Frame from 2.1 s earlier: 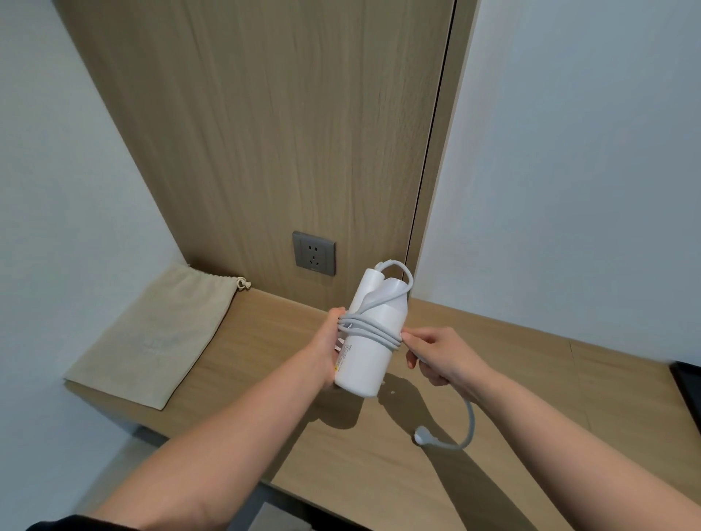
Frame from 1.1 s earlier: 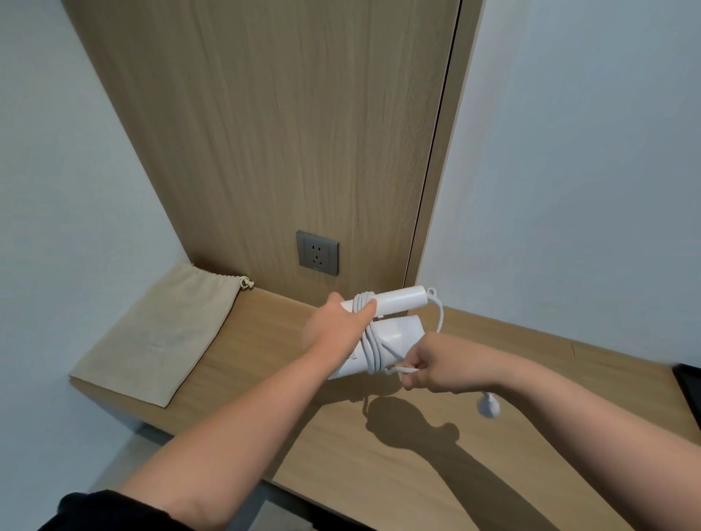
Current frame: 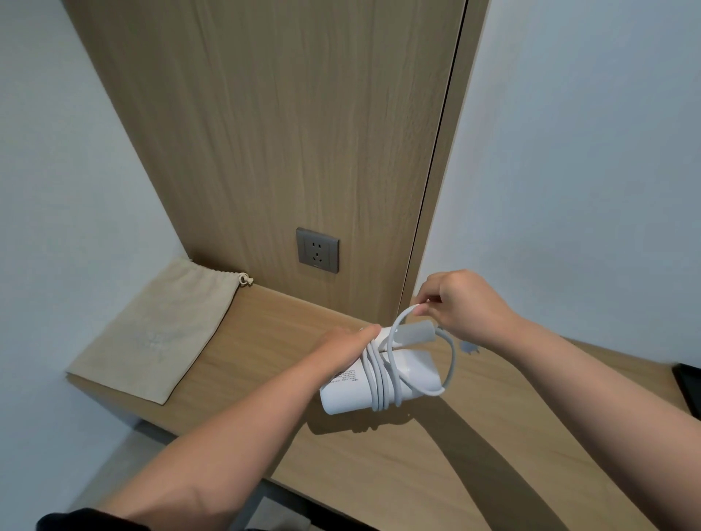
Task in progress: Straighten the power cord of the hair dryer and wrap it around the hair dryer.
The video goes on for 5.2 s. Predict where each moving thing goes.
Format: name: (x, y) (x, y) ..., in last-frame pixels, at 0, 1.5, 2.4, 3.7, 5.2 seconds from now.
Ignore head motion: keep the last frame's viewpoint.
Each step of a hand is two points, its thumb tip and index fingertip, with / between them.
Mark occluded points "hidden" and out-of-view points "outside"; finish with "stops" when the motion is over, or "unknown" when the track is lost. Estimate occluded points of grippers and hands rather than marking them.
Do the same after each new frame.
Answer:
white hair dryer with cord: (381, 372) (381, 366) (379, 365) (410, 355) (394, 358)
left hand: (381, 328)/(373, 356) (378, 321)/(375, 346) (376, 332)/(378, 350) (384, 385)/(406, 308) (387, 368)/(372, 313)
right hand: (412, 304)/(415, 306) (413, 327)/(401, 327) (388, 356)/(383, 326) (442, 348)/(455, 359) (454, 344)/(469, 356)

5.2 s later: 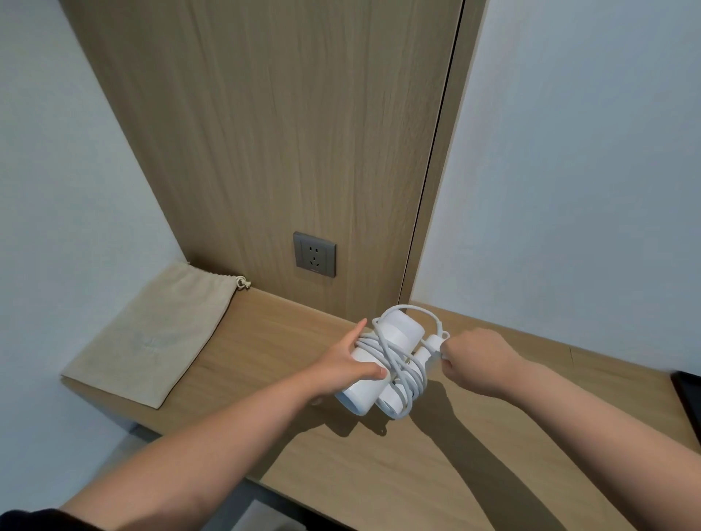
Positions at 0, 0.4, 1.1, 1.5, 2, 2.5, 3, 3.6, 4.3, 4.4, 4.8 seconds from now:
white hair dryer with cord: (390, 363) (393, 371) (383, 369) (373, 362) (370, 362) (370, 359) (366, 360) (363, 366) (367, 384) (364, 377) (364, 361)
left hand: (382, 374)/(368, 318) (394, 383)/(381, 318) (381, 380)/(377, 324) (371, 359)/(359, 335) (370, 343)/(368, 356) (370, 343)/(366, 356) (365, 348)/(361, 351) (357, 353)/(355, 364) (369, 380)/(354, 340) (363, 371)/(347, 335) (371, 363)/(353, 309)
right hand: (451, 350)/(465, 363) (445, 370)/(460, 378) (433, 358)/(442, 366) (435, 344)/(444, 358) (395, 375)/(406, 355) (412, 348)/(410, 346) (415, 357)/(416, 355) (417, 361)/(424, 362) (396, 363)/(393, 346) (400, 362)/(395, 347) (384, 351)/(382, 331)

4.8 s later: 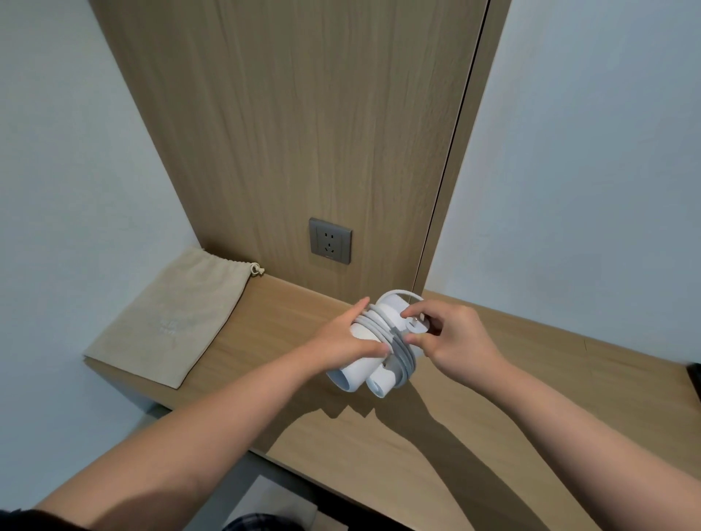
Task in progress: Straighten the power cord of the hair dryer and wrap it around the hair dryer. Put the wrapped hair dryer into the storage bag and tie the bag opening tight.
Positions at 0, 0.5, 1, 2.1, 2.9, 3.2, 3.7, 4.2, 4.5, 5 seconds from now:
white hair dryer with cord: (381, 345) (386, 332) (394, 344) (402, 339) (412, 330) (415, 313) (408, 317) (394, 334) (376, 347) (308, 318)
left hand: (388, 347)/(369, 294) (390, 344)/(377, 298) (384, 361)/(393, 303) (386, 369)/(386, 306) (390, 314)/(387, 328) (401, 318)/(390, 309) (388, 350)/(382, 312) (379, 302)/(349, 275) (375, 311)/(369, 318) (232, 333)/(231, 321)
right hand: (403, 334)/(401, 315) (420, 321)/(423, 309) (395, 313)/(406, 289) (413, 336)/(414, 321) (435, 305)/(433, 299) (451, 287)/(469, 274) (450, 291)/(430, 318) (419, 322)/(421, 331) (401, 328)/(405, 336) (329, 302)/(334, 308)

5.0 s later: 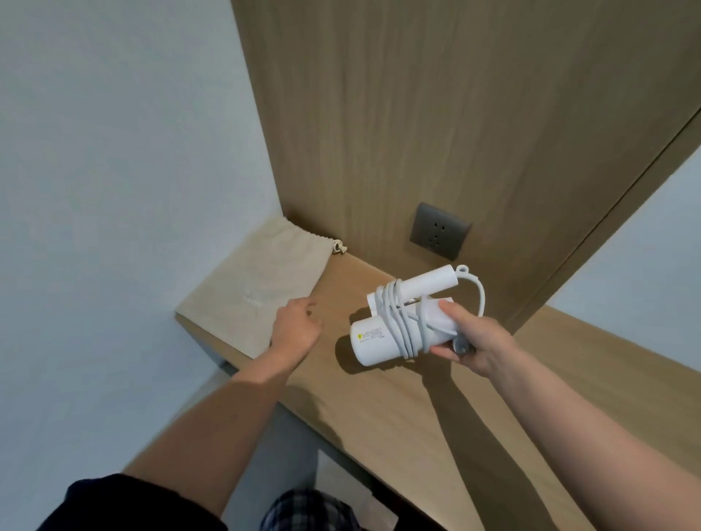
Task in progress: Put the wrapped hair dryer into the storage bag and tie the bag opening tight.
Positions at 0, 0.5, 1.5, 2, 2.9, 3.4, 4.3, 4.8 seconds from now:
white hair dryer with cord: (407, 320) (387, 308) (504, 373) (530, 388) (515, 401) (522, 397) (520, 383) (507, 379)
beige drawstring storage bag: (259, 285) (274, 284) (343, 330) (363, 350) (388, 358) (408, 361) (428, 347) (422, 346)
left hand: (317, 317)/(315, 302) (298, 320)/(304, 313) (398, 389)/(393, 358) (411, 402)/(413, 407) (457, 362)/(462, 368) (487, 367)/(488, 374) (498, 371)/(492, 364) (467, 387)/(462, 392)
right hand: (436, 306)/(439, 313) (416, 297)/(419, 304) (541, 372)/(540, 380) (561, 404)/(529, 405) (557, 411)/(544, 411) (556, 403)/(548, 403) (528, 382)/(523, 387) (515, 381)/(497, 388)

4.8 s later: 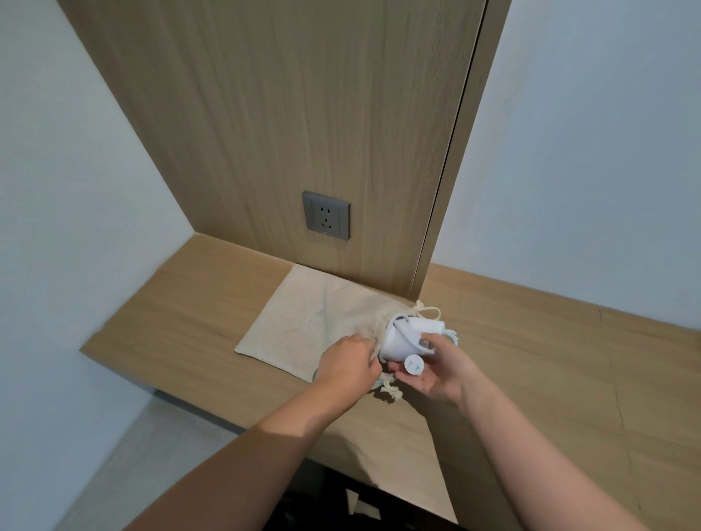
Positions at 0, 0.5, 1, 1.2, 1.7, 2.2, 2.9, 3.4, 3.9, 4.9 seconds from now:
white hair dryer with cord: (407, 337) (404, 337) (401, 341) (398, 343) (397, 350) (397, 350) (401, 341) (396, 347) (380, 375) (368, 374)
beige drawstring storage bag: (318, 323) (316, 324) (312, 322) (310, 321) (309, 322) (312, 314) (316, 320) (315, 321) (349, 318) (344, 317)
left hand: (371, 352)/(365, 358) (368, 360)/(359, 367) (373, 356)/(368, 366) (377, 352)/(364, 361) (394, 312)/(378, 301) (404, 309)/(399, 315) (400, 332)/(402, 310) (405, 368)/(390, 314) (369, 355)/(373, 307) (362, 377)/(353, 315)
right hand: (412, 338)/(401, 348) (397, 365)/(400, 349) (396, 383)/(394, 366) (426, 351)/(421, 342) (420, 351)/(414, 342) (417, 347)/(411, 340) (420, 340)/(433, 319) (406, 339)/(405, 338) (426, 374)/(437, 375) (382, 376)/(400, 349)

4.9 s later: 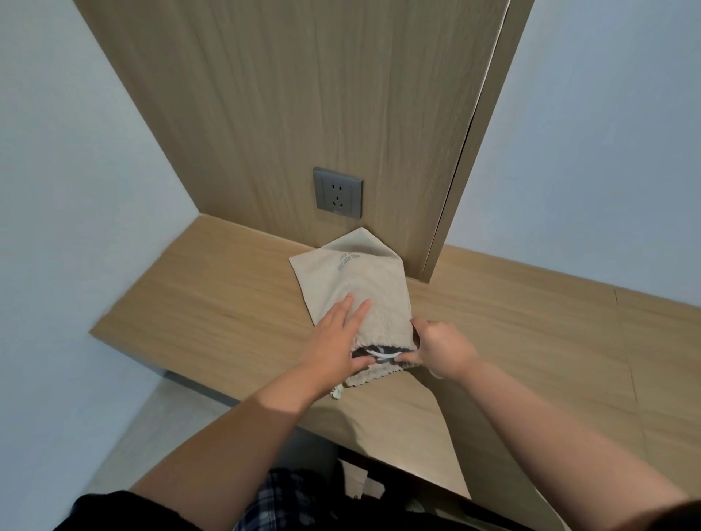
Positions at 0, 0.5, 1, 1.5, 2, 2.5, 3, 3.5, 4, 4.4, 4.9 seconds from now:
white hair dryer with cord: (381, 354) (382, 347) (389, 246) hidden hidden hidden hidden hidden hidden hidden hidden
beige drawstring storage bag: (356, 298) (358, 295) (390, 264) (407, 275) (412, 277) (407, 290) (411, 295) (409, 290) (408, 288) (404, 283) (392, 298)
left hand: (376, 357)/(366, 295) (348, 347)/(350, 308) (334, 215)/(355, 208) (342, 194)/(352, 198) (282, 194)/(302, 190) (416, 237)/(402, 233) (423, 238)/(417, 229) (376, 234)/(368, 243) (371, 221)/(370, 255) (345, 204)/(361, 212) (362, 241)/(346, 224)
right hand: (395, 356)/(413, 330) (433, 336)/(437, 350) (462, 224)/(456, 243) (494, 184)/(497, 229) (549, 132)/(556, 155) (517, 133)/(480, 157) (452, 207)/(464, 244) (453, 203)/(448, 224) (445, 207)/(440, 220) (497, 207)/(492, 212) (412, 275)/(414, 263)

